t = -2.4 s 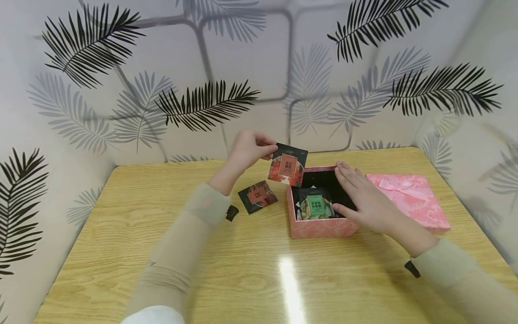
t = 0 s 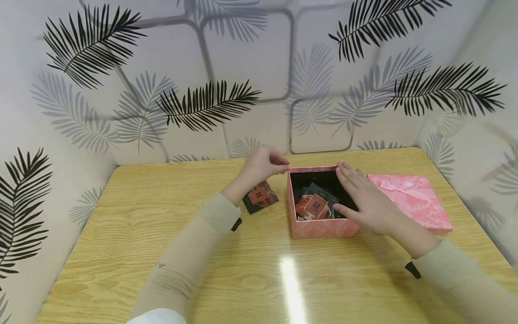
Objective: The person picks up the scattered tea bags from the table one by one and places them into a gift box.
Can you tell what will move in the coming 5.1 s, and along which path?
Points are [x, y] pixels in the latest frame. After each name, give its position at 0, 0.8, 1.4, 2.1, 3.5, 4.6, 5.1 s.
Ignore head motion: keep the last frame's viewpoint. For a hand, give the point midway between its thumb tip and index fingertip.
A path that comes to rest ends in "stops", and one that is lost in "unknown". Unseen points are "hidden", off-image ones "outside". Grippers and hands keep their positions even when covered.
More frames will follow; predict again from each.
black tea bag with orange-brown label: [258, 197] [258, 197] [258, 197] [259, 195] [252, 191] [292, 171] [314, 188]
left hand: [288, 166] [266, 173] [264, 181] [263, 186] [256, 175] [294, 155] [315, 169]

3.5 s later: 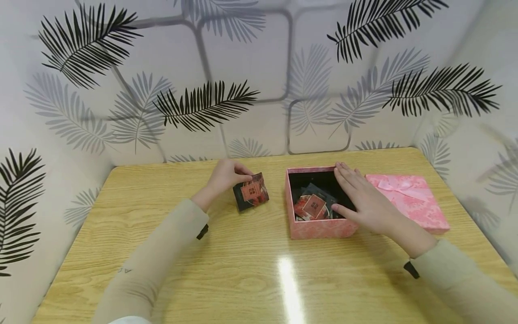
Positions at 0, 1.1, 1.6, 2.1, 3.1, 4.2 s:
black tea bag with orange-brown label: [251, 192] [292, 172] [312, 189] [312, 199] [314, 204] [315, 209]
left hand: [255, 176] [292, 155] [313, 169] [315, 180] [315, 182] [337, 180]

